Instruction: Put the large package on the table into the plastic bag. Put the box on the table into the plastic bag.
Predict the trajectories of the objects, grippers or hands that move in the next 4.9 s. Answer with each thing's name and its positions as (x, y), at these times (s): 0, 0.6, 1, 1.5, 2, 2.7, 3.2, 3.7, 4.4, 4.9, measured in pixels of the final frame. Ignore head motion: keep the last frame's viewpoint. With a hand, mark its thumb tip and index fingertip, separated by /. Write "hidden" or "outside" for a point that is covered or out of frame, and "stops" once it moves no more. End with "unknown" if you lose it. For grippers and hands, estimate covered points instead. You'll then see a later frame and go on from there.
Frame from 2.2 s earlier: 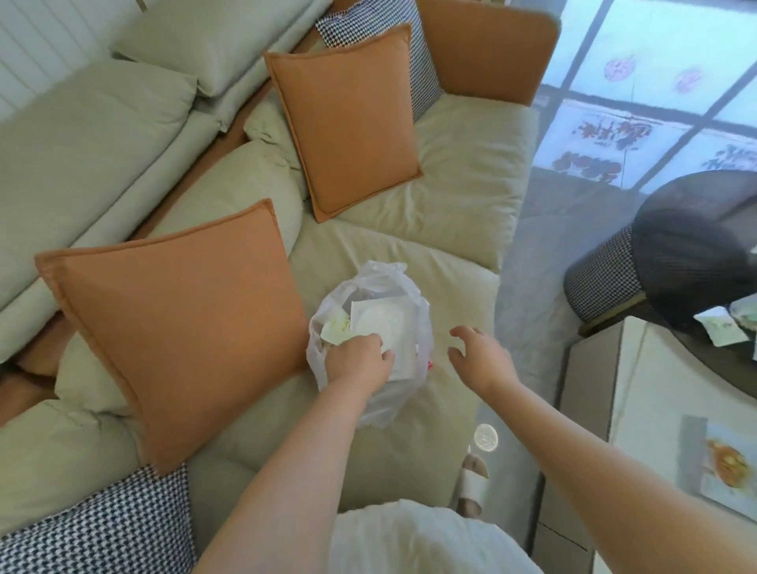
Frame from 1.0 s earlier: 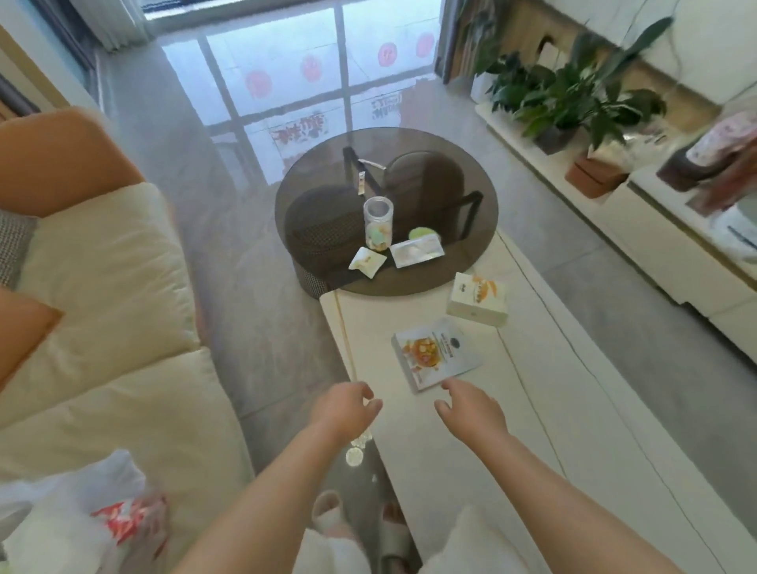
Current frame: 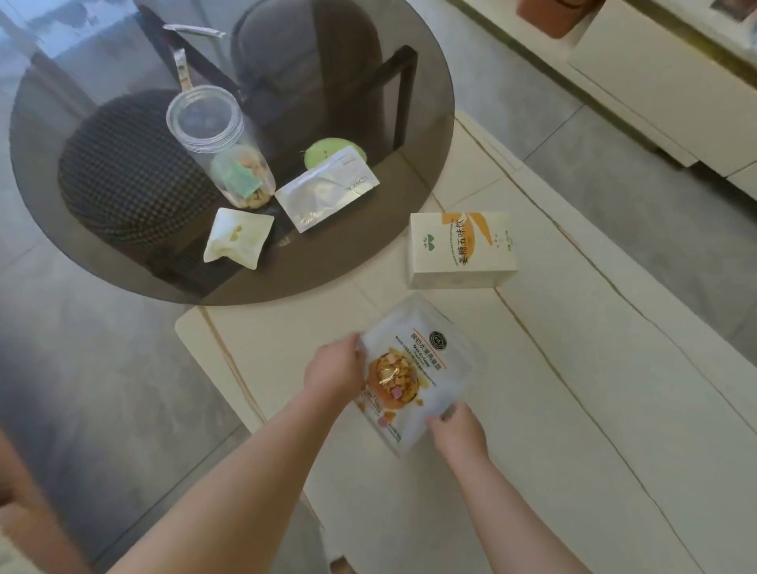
white cereal pouch: (410, 372) (372, 409) outside hidden hidden outside hidden hidden hidden hidden
left hand: (355, 347)/(358, 339) (296, 446)/(286, 462) outside unknown
right hand: (431, 415)/(443, 411) (439, 427)/(441, 430) outside unknown

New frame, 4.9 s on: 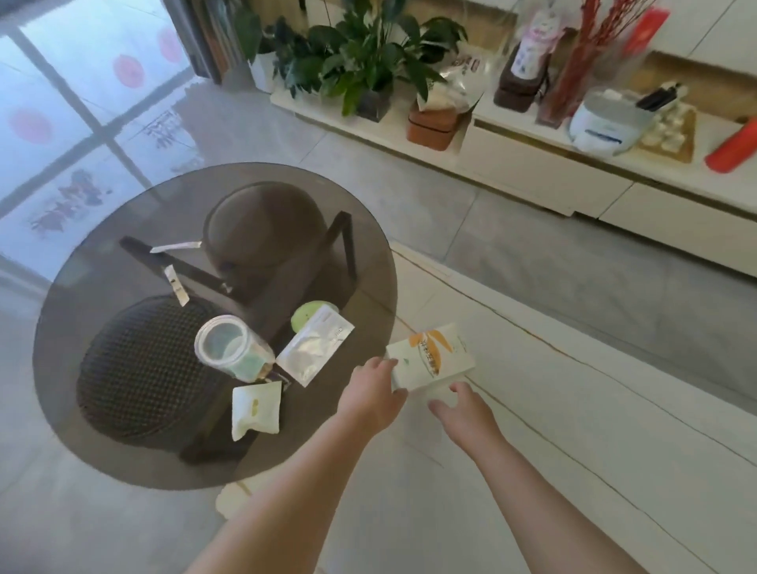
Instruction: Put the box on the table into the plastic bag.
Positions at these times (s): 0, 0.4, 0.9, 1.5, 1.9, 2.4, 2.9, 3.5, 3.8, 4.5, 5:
cream and orange box: (431, 357) (438, 355) (435, 379) (341, 466) outside hidden hidden hidden hidden hidden hidden
left hand: (402, 383)/(393, 352) (406, 355)/(408, 333) (414, 392)/(409, 368) (316, 535)/(290, 475) outside unknown
right hand: (433, 397)/(449, 386) (426, 378)/(441, 382) (438, 395)/(444, 386) (363, 499)/(373, 432) outside unknown

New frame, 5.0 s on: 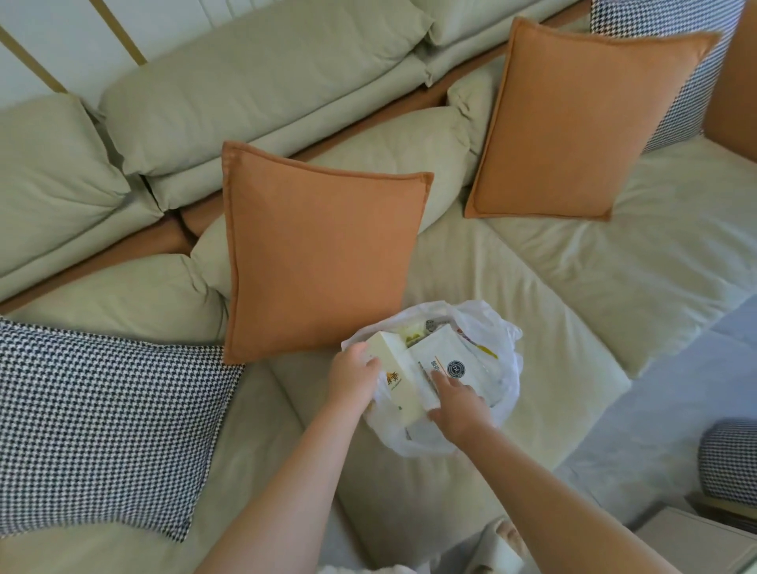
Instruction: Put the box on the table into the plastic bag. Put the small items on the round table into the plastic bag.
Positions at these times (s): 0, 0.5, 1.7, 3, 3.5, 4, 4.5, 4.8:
cream and orange box: (395, 376) (396, 368) (371, 383) stops
left hand: (372, 355)/(377, 345) (409, 385)/(395, 360) (539, 408)/(514, 398) outside outside outside outside outside
right hand: (434, 405)/(433, 365) (476, 401)/(482, 360) (577, 414)/(581, 391) outside outside outside outside outside

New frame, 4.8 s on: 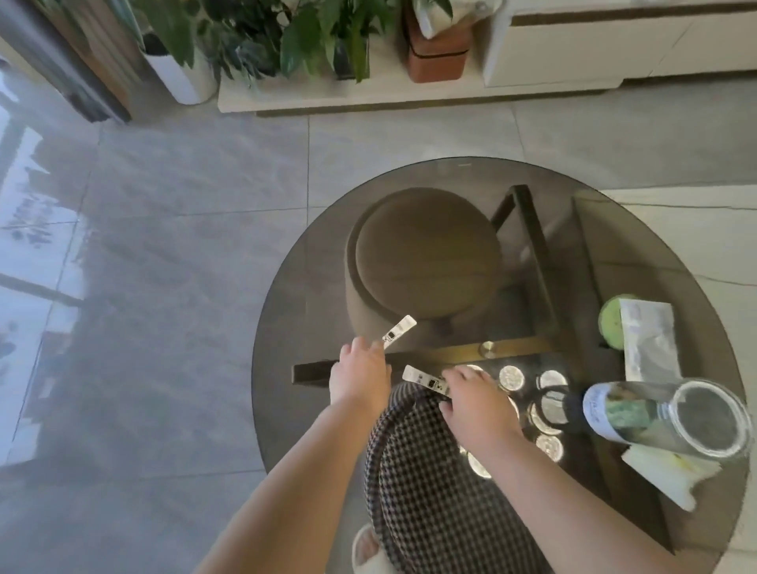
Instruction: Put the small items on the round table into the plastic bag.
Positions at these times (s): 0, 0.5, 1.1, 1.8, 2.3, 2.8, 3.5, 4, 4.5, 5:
white stick sachet: (396, 333) (393, 329) (492, 423) (676, 459) (677, 437) outside hidden hidden hidden hidden
white stick sachet: (431, 382) (432, 390) (573, 466) outside outside outside hidden hidden hidden hidden
small pale square packet: (671, 473) (671, 473) (671, 473) (671, 473) (679, 461) outside hidden hidden hidden hidden
left hand: (386, 358)/(378, 342) (382, 341)/(382, 331) (487, 446)/(479, 424) (705, 491)/(666, 456) (685, 479)/(650, 419) outside unknown
right hand: (440, 392)/(441, 367) (456, 406)/(449, 379) (604, 497)/(596, 477) outside outside outside unknown

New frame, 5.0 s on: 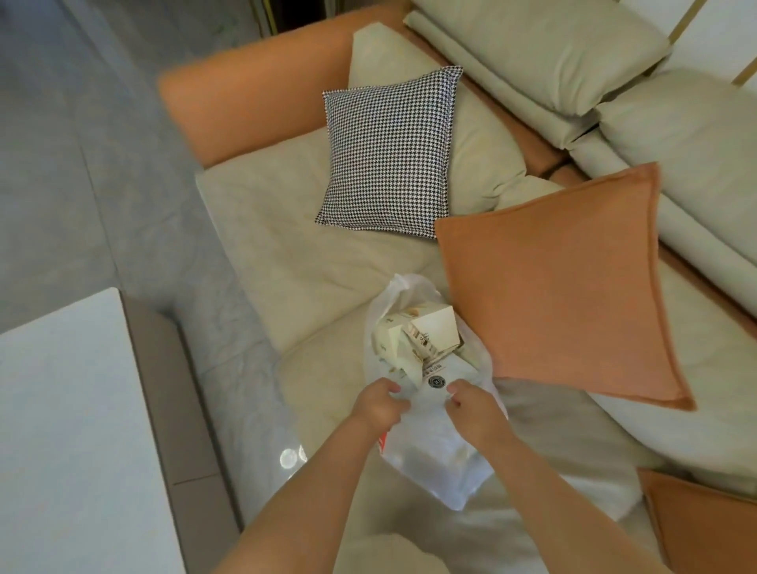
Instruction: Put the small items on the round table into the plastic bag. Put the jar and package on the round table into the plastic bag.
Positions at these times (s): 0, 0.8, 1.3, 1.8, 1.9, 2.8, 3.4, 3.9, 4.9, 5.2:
left hand: (404, 406)/(397, 394) outside outside outside outside outside outside outside unknown
right hand: (451, 397)/(448, 384) outside outside outside outside outside outside outside outside outside

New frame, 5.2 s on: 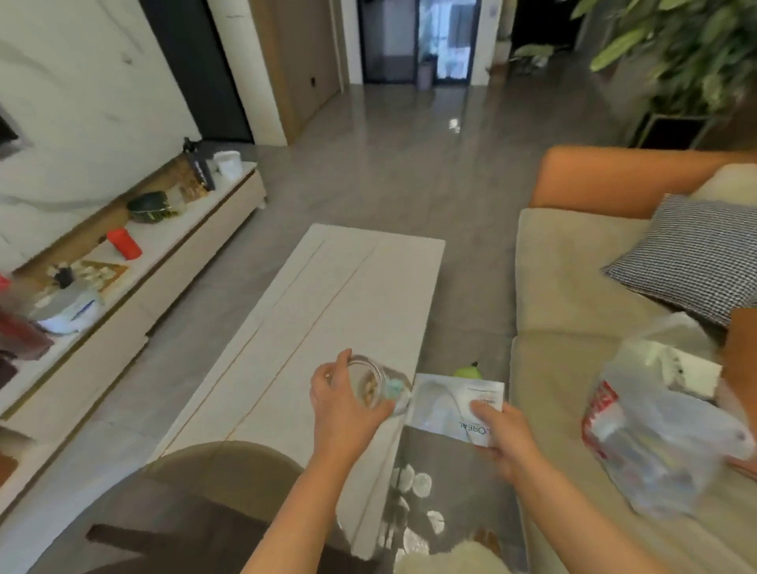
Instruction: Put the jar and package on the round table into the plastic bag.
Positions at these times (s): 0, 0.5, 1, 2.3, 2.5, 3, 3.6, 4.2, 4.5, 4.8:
clear plastic jar: (376, 383) (564, 307) (688, 301) (686, 378) (678, 384) (677, 393) (670, 402) (688, 421) stops
flat silver sachet: (455, 409) (636, 362) (716, 364) (703, 391) (693, 392) (682, 403) (709, 398) hidden hidden hidden
round green pouch: (468, 373) (662, 335) outside (719, 400) (712, 402) (717, 408) (739, 397) outside hidden hidden
white plastic bag: (662, 414) (662, 414) (662, 414) (662, 414) (662, 414) (662, 414) (662, 414) (660, 387) (661, 381) (650, 403)
left hand: (393, 398)/(348, 347) (594, 312)/(561, 254) (711, 288)/(704, 242) (711, 354)/(738, 338) (706, 360)/(736, 348) (706, 372)/(751, 368) (692, 381)/(749, 384) (741, 409)/(749, 424) (709, 337)/(721, 349) (685, 315)/(704, 315)
right hand: (472, 407)/(466, 402) (663, 365)/(661, 355) (741, 368)/(743, 361) (687, 382)/(706, 394) (681, 387)/(707, 401) (693, 412)/(708, 409) (728, 403)/(756, 421) outside outside (740, 361)/(750, 360)

